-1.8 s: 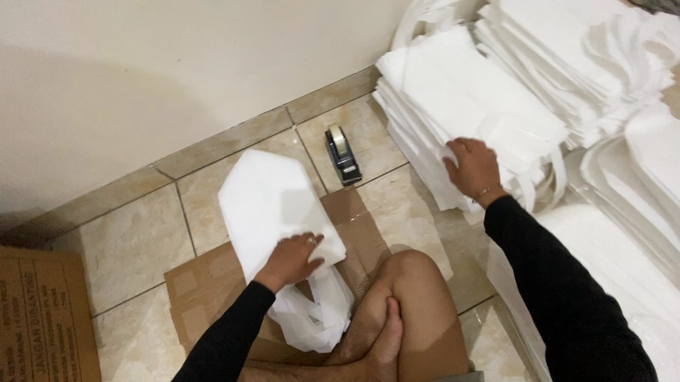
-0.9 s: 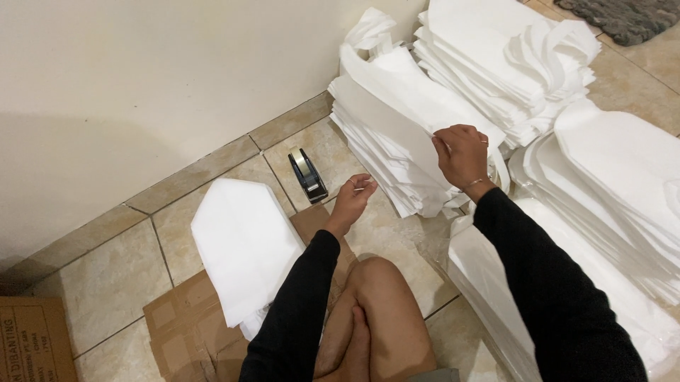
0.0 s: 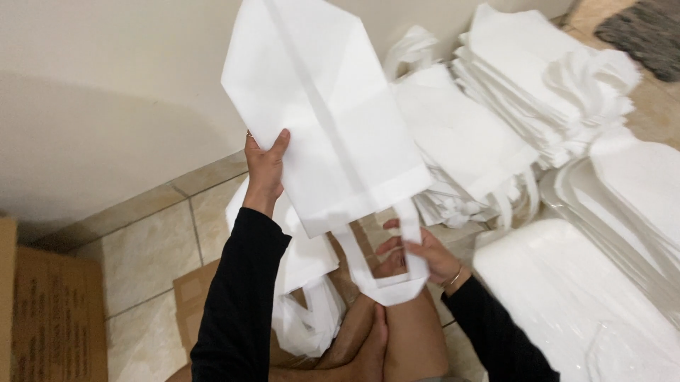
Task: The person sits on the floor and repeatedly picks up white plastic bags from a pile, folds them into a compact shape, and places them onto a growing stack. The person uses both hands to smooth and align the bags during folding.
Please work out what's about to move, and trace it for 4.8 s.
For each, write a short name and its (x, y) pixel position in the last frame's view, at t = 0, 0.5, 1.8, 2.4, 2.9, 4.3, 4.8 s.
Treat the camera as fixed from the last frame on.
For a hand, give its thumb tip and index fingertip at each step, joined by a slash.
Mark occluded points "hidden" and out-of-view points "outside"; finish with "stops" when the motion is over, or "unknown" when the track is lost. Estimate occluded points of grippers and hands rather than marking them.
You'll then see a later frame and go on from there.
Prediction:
white tote bag: (319, 122) (273, 232) stops
white tote bag: (459, 133) (459, 133) (459, 133) (459, 133) (459, 133) (452, 119) (425, 134)
left hand: (288, 128)/(271, 120) (246, 231)/(234, 219) (269, 231)/(250, 210) (263, 266)/(255, 240) (285, 227)/(273, 212) (419, 204)/(413, 192) (410, 139)/(399, 128)
right hand: (405, 242)/(385, 224) (322, 298)/(322, 294) (289, 266)/(291, 236) (289, 277)/(291, 253) (292, 276)/(292, 255) (494, 162)/(490, 149) (479, 189)/(466, 176)

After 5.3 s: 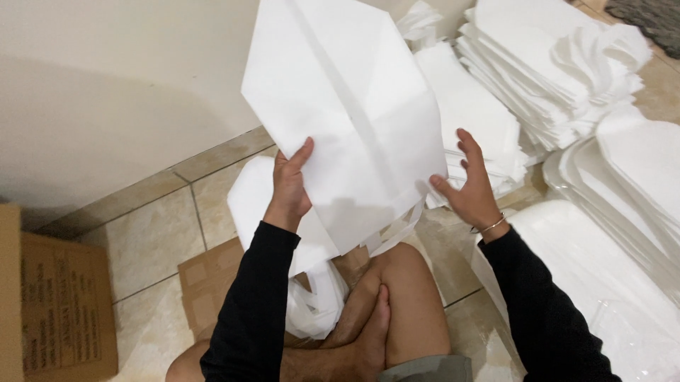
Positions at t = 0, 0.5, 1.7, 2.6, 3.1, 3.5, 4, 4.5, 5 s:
white tote bag: (345, 122) (263, 173) (284, 220) stops
left hand: (312, 138)/(307, 130) (214, 172)/(212, 164) (254, 249)/(248, 236) (290, 244)/(277, 229) (289, 249)/(277, 229) (288, 250)/(274, 226) (288, 243)/(275, 226) (282, 217)/(271, 203) (282, 191)/(272, 176)
right hand: (429, 179)/(460, 132) (338, 226)/(332, 218) (323, 276)/(325, 277) (244, 222)/(253, 204) (222, 233)/(225, 217) (217, 233)/(219, 227) (300, 243)/(301, 229) (309, 266)/(309, 253) (294, 257)/(299, 244)

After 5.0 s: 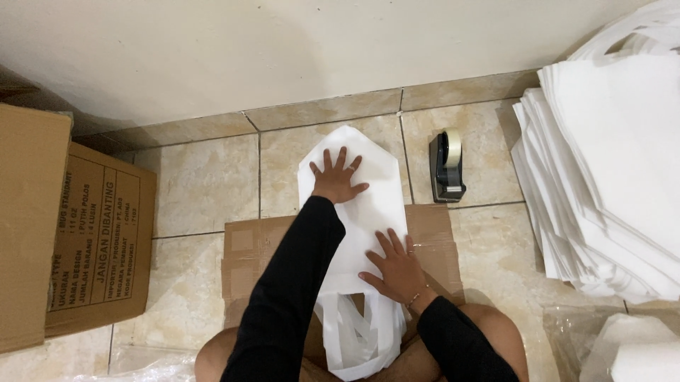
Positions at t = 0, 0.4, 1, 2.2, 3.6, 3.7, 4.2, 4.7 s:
left hand: (367, 184)/(358, 159) (372, 177)/(356, 153) (332, 150)/(331, 128) (365, 202)/(353, 179) (355, 273)/(350, 243) (389, 295)/(389, 263) (553, 269)/(554, 243) (560, 253)/(557, 231)
right hand: (359, 273)/(367, 254) (360, 279)/(355, 253) (359, 278)/(355, 252) (358, 308)/(355, 277) (390, 297)/(391, 276) (405, 301)/(406, 278) (611, 237)/(641, 209) (602, 235)/(621, 217)

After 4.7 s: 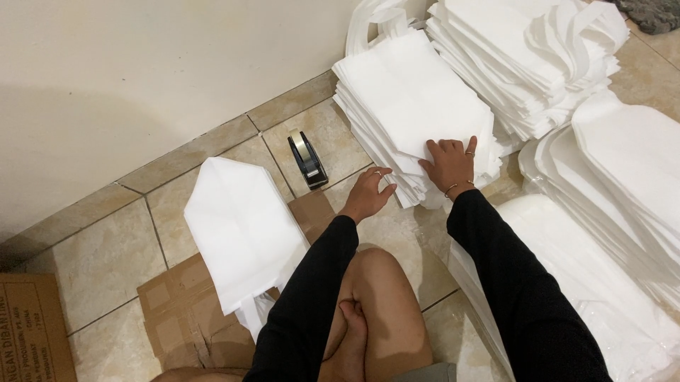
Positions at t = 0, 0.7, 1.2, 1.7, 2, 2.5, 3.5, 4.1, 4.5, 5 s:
white tote bag: (412, 101) (418, 108) (406, 144) (355, 142) (234, 142) (232, 221) (246, 230) (243, 228) (242, 229) (232, 231)
left hand: (394, 186)/(390, 172) (386, 189)/(384, 172) (367, 166)/(336, 117) (262, 182)/(265, 164) (178, 191)/(176, 179) (202, 234)/(202, 229) (218, 249)/(204, 242) (236, 256)/(224, 242) (223, 248)/(202, 243) (236, 244)/(225, 224)
right hand: (424, 162)/(429, 145) (449, 147)/(446, 143) (472, 113)/(460, 129) (449, 130)/(482, 105) (369, 233)/(316, 241) (286, 293)/(280, 285) (302, 299)/(308, 299) (262, 267)/(266, 250) (263, 220)/(280, 196) (250, 248)/(247, 220)

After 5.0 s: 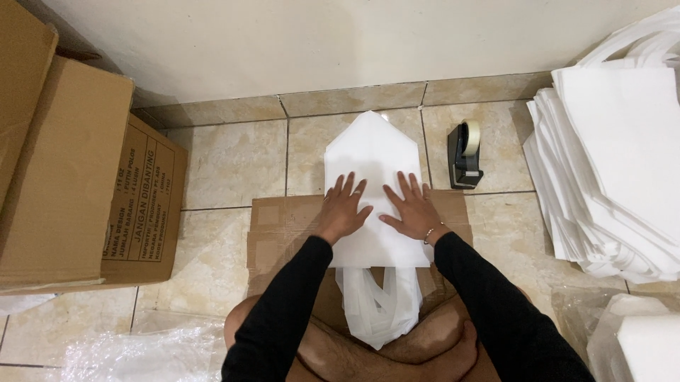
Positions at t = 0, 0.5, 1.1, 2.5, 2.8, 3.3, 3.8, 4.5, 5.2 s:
white tote bag: (627, 149) (627, 149) (627, 149) (676, 161) outside (628, 107) (413, 141) (377, 191) (375, 194)
left hand: (371, 207)/(364, 182) (357, 201)/(350, 178) (396, 218)/(390, 190) (642, 215)/(649, 189) (613, 179)/(632, 167) (613, 78)/(598, 68) (358, 119)/(351, 113) (334, 197)/(324, 181) (346, 205)/(334, 188)
right hand: (379, 217)/(384, 188) (386, 230)/(388, 205) (502, 223)/(509, 197) (678, 235)/(679, 209) outside (652, 224)/(638, 202) (455, 241)/(453, 236) (402, 276)/(410, 259) (400, 228)/(414, 207)

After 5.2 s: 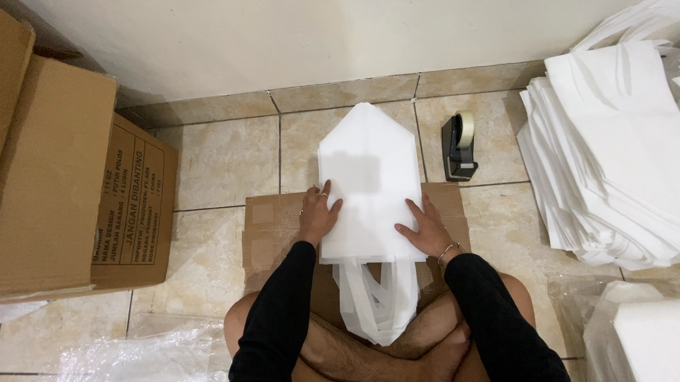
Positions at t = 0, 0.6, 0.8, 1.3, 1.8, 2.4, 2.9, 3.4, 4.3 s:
white tote bag: (622, 127) (622, 127) (622, 127) (622, 127) (622, 127) (622, 127) (622, 127) (607, 141) (580, 81)
left hand: (340, 200)/(328, 184) (363, 187)/(358, 169) (366, 190)/(358, 172) (366, 190)/(358, 171) (529, 231)/(536, 203) (591, 214)/(623, 186) (566, 192)/(593, 186) (572, 198)/(592, 187) (664, 16)/(644, 6)
right hand: (395, 222)/(409, 200) (373, 243)/(373, 217) (378, 251)/(377, 230) (400, 266)/(398, 251) (549, 211)/(563, 189) (621, 221)/(650, 194) (613, 226)/(630, 209) (675, 222)/(668, 218) outside

